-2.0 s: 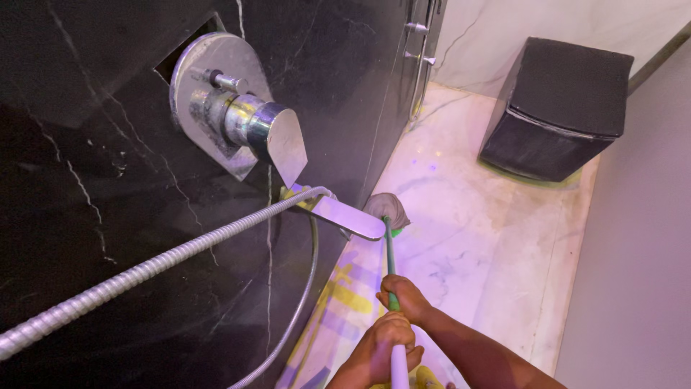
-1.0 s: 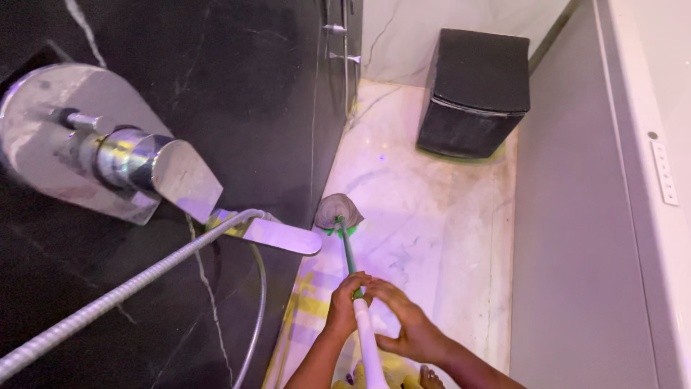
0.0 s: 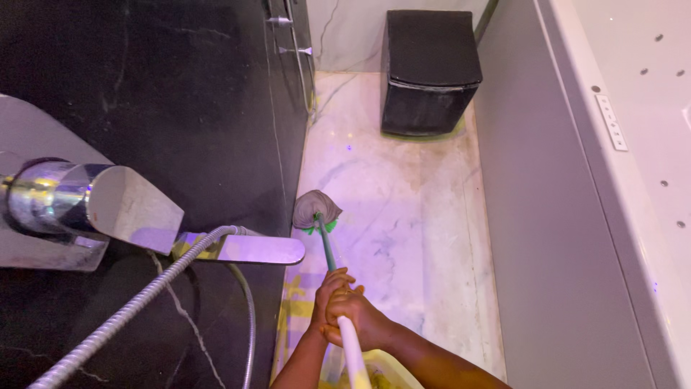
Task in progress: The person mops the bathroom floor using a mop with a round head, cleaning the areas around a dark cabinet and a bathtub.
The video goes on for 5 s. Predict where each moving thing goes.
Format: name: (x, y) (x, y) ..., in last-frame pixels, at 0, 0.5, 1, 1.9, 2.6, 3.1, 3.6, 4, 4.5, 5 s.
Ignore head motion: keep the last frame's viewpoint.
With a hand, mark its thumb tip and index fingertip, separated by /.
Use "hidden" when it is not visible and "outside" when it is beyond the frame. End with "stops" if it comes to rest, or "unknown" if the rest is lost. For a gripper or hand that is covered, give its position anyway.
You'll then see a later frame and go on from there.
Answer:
round-head mop with green and white handle: (329, 255) (334, 260) (359, 263) (415, 266) (460, 272) (491, 281) (502, 287) (515, 282) (512, 281) (509, 290)
left hand: (360, 290)/(351, 288) (360, 294)/(354, 292) (385, 299)/(375, 295) (433, 308)/(425, 303) (470, 318)/(465, 311) (501, 330)/(492, 324) (508, 334)/(497, 327) (521, 323)/(516, 308) (564, 338)/(557, 330) outside
right hand: (325, 335)/(343, 327) (330, 339)/(341, 334) (354, 339)/(368, 337) (408, 341)/(421, 342) (451, 346)/(471, 351) (482, 353)/(497, 358) (494, 357)/(506, 361) (491, 342)/(511, 299) (502, 331)/(502, 291) (476, 320)/(491, 323)

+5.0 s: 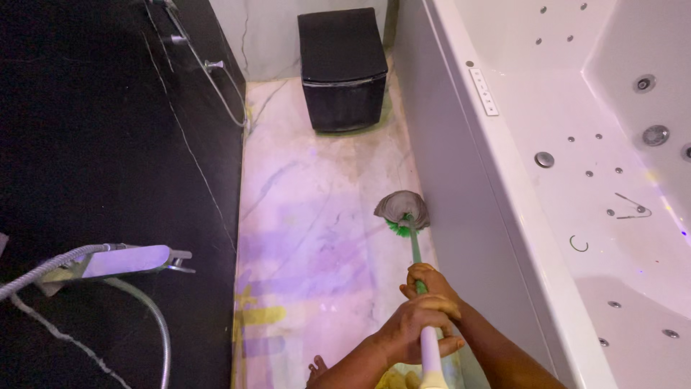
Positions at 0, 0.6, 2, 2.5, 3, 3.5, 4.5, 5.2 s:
round-head mop with green and white handle: (417, 256) (375, 255) (263, 264) (250, 276) (257, 277) (291, 274) (307, 261) (319, 261)
left hand: (454, 346)/(439, 341) (399, 340)/(379, 341) (297, 321)/(276, 336) (288, 333)/(271, 348) (303, 343)/(281, 357) (334, 344)/(311, 354) (351, 287)/(341, 285) (351, 289)/(339, 294)
right hand: (403, 291)/(415, 291) (371, 288)/(378, 292) (278, 300)/(283, 297) (268, 310)/(275, 307) (280, 316)/(284, 308) (297, 296)/(307, 298) (303, 344)/(316, 331) (309, 345)/(329, 339)

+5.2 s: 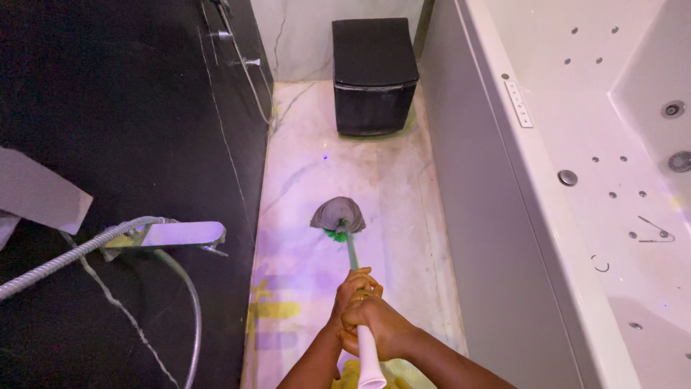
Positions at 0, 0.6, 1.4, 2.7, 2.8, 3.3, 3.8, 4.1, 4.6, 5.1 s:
round-head mop with green and white handle: (353, 259) (403, 263) (441, 281) (449, 278) (446, 279) (424, 277) (385, 277) (359, 280) (315, 288) (289, 297)
left hand: (380, 289)/(368, 293) (414, 299)/(406, 299) (453, 324)/(446, 324) (500, 388)/(475, 374) outside/(467, 381) (463, 380)/(439, 373) (422, 370)/(400, 371) (392, 368)/(370, 373) (356, 372)/(331, 383) (339, 374)/outside
right hand: (344, 340)/(365, 335) (381, 343)/(404, 342) (413, 358)/(435, 362) (432, 308)/(444, 307) (428, 312)/(442, 312) (414, 309)/(425, 310) (386, 311)/(391, 310) (358, 312)/(367, 309) (322, 320)/(330, 317) (304, 329)/(310, 324)

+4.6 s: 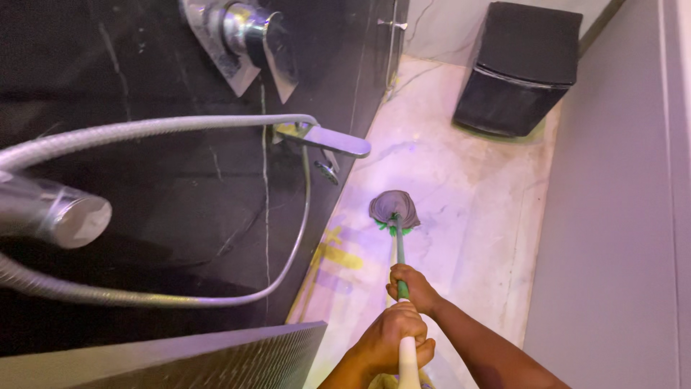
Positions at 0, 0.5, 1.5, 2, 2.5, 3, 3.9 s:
round-head mop with green and white handle: (401, 255) (374, 253) (368, 256) (373, 255) (372, 254) (381, 256) (447, 274)
left hand: (427, 344)/(403, 343) (411, 338)/(385, 343) (394, 284)/(387, 278) (389, 281)/(391, 278) (395, 285)/(390, 280) (400, 289)/(395, 293) (457, 311)/(454, 320)
right hand: (389, 288)/(399, 288) (370, 289)/(377, 286) (406, 298)/(400, 269) (363, 333)/(380, 316) (360, 312)/(377, 311) (364, 317)/(381, 319) (423, 334)/(436, 337)

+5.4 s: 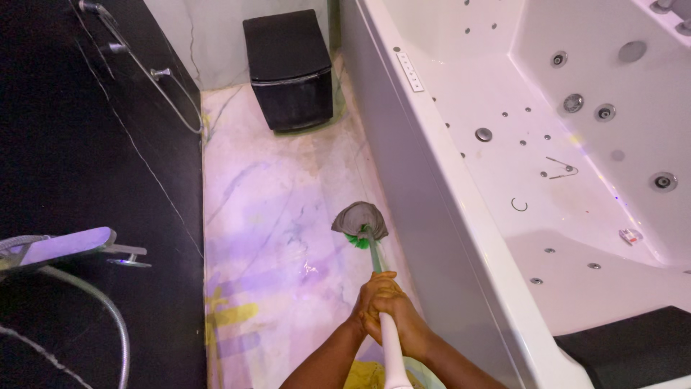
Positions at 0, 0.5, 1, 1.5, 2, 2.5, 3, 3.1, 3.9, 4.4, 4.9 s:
round-head mop with green and white handle: (377, 263) (385, 263) (384, 261) (383, 259) (375, 267) (345, 272) (306, 282) (298, 284) (244, 306) (225, 320) (221, 321)
left hand: (396, 291)/(397, 298) (406, 298)/(400, 298) (403, 290)/(399, 266) (427, 339)/(418, 329) (401, 343)/(379, 339) (371, 349)/(349, 348) (332, 355)/(308, 361) (324, 354)/(302, 362) (273, 371)/(252, 387) (260, 376)/outside (246, 375)/outside
right hand: (367, 323)/(378, 321) (364, 318)/(382, 317) (401, 295)/(403, 256) (378, 286)/(384, 283) (369, 296)/(379, 294) (346, 304)/(351, 301) (316, 313)/(322, 309) (310, 316)/(317, 312) (267, 335)/(271, 335) (246, 349)/(251, 344) (242, 348)/(235, 337)

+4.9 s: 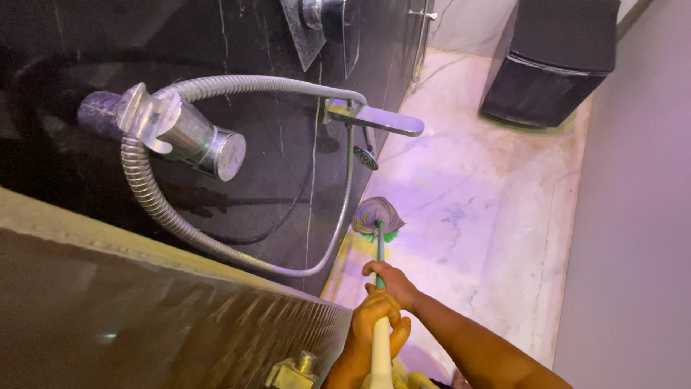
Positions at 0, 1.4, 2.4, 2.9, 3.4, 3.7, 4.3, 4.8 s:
round-head mop with green and white handle: (381, 257) (393, 263) (421, 276) (455, 291) (495, 306) (517, 318) (540, 331) (554, 342)
left hand: (406, 320)/(390, 322) (404, 299)/(402, 292) (432, 315)/(417, 317) (456, 333)/(444, 329) (489, 351)/(475, 346) (508, 363)/(496, 359) (525, 376)/(511, 368) (539, 388)/(524, 375)
right hand: (369, 287)/(368, 275) (379, 346)/(396, 324) (391, 362)/(405, 357) (421, 370)/(440, 372) (451, 382)/(470, 386) (470, 387)/outside outside outside

